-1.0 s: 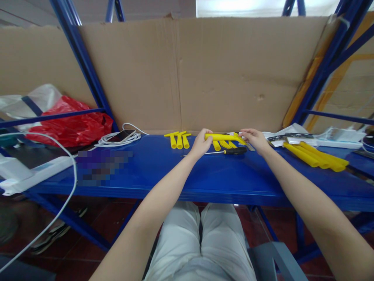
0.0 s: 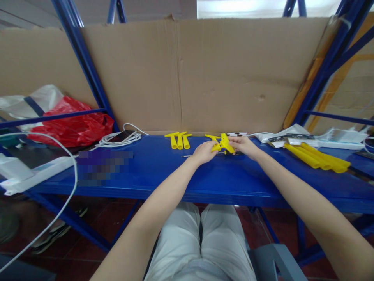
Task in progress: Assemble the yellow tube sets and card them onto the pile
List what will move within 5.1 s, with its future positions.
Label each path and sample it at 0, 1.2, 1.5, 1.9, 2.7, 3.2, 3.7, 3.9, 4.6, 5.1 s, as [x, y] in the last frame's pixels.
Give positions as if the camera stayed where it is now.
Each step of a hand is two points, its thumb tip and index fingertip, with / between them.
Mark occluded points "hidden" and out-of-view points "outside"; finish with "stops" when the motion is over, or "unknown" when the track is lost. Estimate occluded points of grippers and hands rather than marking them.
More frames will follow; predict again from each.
yellow T-shaped scraper handle: [215, 148] [196, 151] stops
black and yellow screwdriver: [221, 153] [228, 155] [240, 154] stops
metal scraper blade: hidden hidden hidden [250, 146] [250, 146] [250, 146] [252, 147] [254, 147] [224, 144] [220, 144]
left hand: [216, 151]/[219, 146] [208, 144]/[206, 143] [209, 145]/[207, 145] [209, 146]/[208, 146] stops
right hand: [226, 143]/[221, 139] [235, 156]/[234, 155] [248, 156]/[248, 155] [253, 146]/[255, 149] [248, 149]/[254, 150] [249, 148]/[256, 151] [252, 145]/[257, 148] [253, 144]/[257, 147] [226, 143]/[233, 146] [222, 147]/[229, 150]

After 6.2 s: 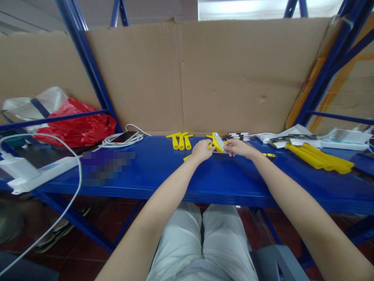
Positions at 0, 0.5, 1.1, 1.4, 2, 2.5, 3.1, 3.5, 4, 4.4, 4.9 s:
right hand: [223, 148]/[225, 149] [224, 147]/[225, 149] [221, 146]/[225, 149] [221, 145]/[223, 149] [221, 146]/[222, 148] [220, 144]/[222, 147] [218, 148]/[221, 150] [218, 146]/[221, 149] [221, 144]/[221, 147] [234, 142]/[231, 143] [231, 146]/[232, 147]

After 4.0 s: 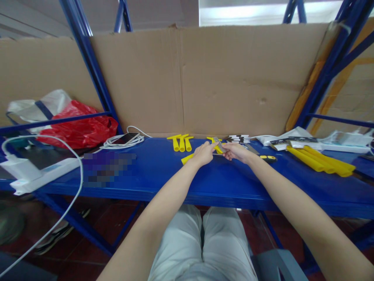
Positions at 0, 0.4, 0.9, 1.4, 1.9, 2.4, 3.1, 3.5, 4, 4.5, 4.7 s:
right hand: [221, 146]/[221, 149] [234, 144]/[232, 145] [232, 148]/[233, 149] [231, 150]/[233, 151] [231, 150]/[232, 151] [234, 150]/[232, 151] [233, 150]/[234, 152] [240, 139]/[238, 141] [237, 136]/[233, 137] [231, 142]/[230, 140] [229, 141]/[231, 140]

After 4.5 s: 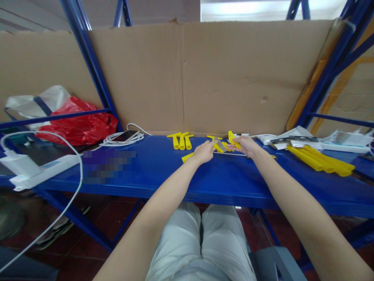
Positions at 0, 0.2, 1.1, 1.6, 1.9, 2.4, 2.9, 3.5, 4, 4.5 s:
small yellow clamp plate: [234, 140] [231, 140] [221, 144] [221, 145] [221, 145] [222, 145] [223, 144] [224, 148] stops
left hand: [213, 149]/[217, 142] [213, 149]/[216, 141] [215, 150]/[216, 137] [215, 150]/[217, 137] [215, 150]/[217, 137] [215, 149]/[218, 147] [216, 148]/[221, 145] [217, 151]/[221, 149] stops
right hand: [231, 141]/[230, 138] [229, 140]/[231, 138] [219, 141]/[225, 145] [217, 141]/[225, 145] [217, 143]/[226, 145] [217, 144]/[226, 142] [225, 138]/[228, 140] [246, 149]/[240, 146] [245, 149]/[239, 145] [243, 147]/[240, 148]

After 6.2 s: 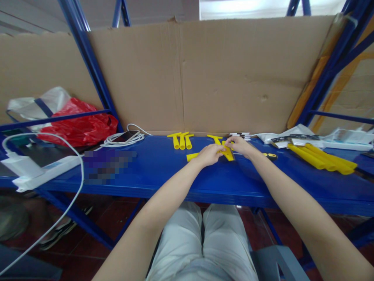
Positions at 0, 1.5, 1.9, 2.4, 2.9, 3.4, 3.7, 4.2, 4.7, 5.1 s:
yellow T-shaped scraper handle: [207, 154] [202, 152] [201, 153] [200, 152] [199, 146] [202, 153] stops
small yellow clamp plate: [228, 152] [220, 146] [219, 146] [219, 146] [208, 127] [208, 132] [208, 134] [209, 134] [207, 135] [207, 138]
left hand: [222, 154]/[226, 151] [216, 151]/[217, 142] [213, 150]/[216, 142] [213, 150]/[217, 141] [210, 134]/[211, 134] [214, 140]/[210, 140] [212, 141]/[209, 140] [216, 139]/[210, 140] [211, 143]/[208, 141] [211, 146]/[210, 145]
right hand: [225, 144]/[225, 145] [220, 147]/[219, 146] [218, 148]/[217, 147] [226, 141]/[224, 139] unknown

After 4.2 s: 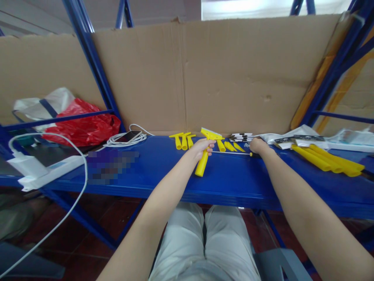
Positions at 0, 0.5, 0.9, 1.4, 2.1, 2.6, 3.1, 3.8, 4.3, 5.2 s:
left hand: [218, 140]/[213, 141] [214, 143]/[211, 142] [213, 147]/[213, 146] [217, 147]/[215, 145] [218, 147]/[218, 145] [218, 146]/[217, 144] [218, 146]/[218, 144] [219, 146]/[218, 144] [218, 143]/[216, 142] [211, 142]/[208, 141]

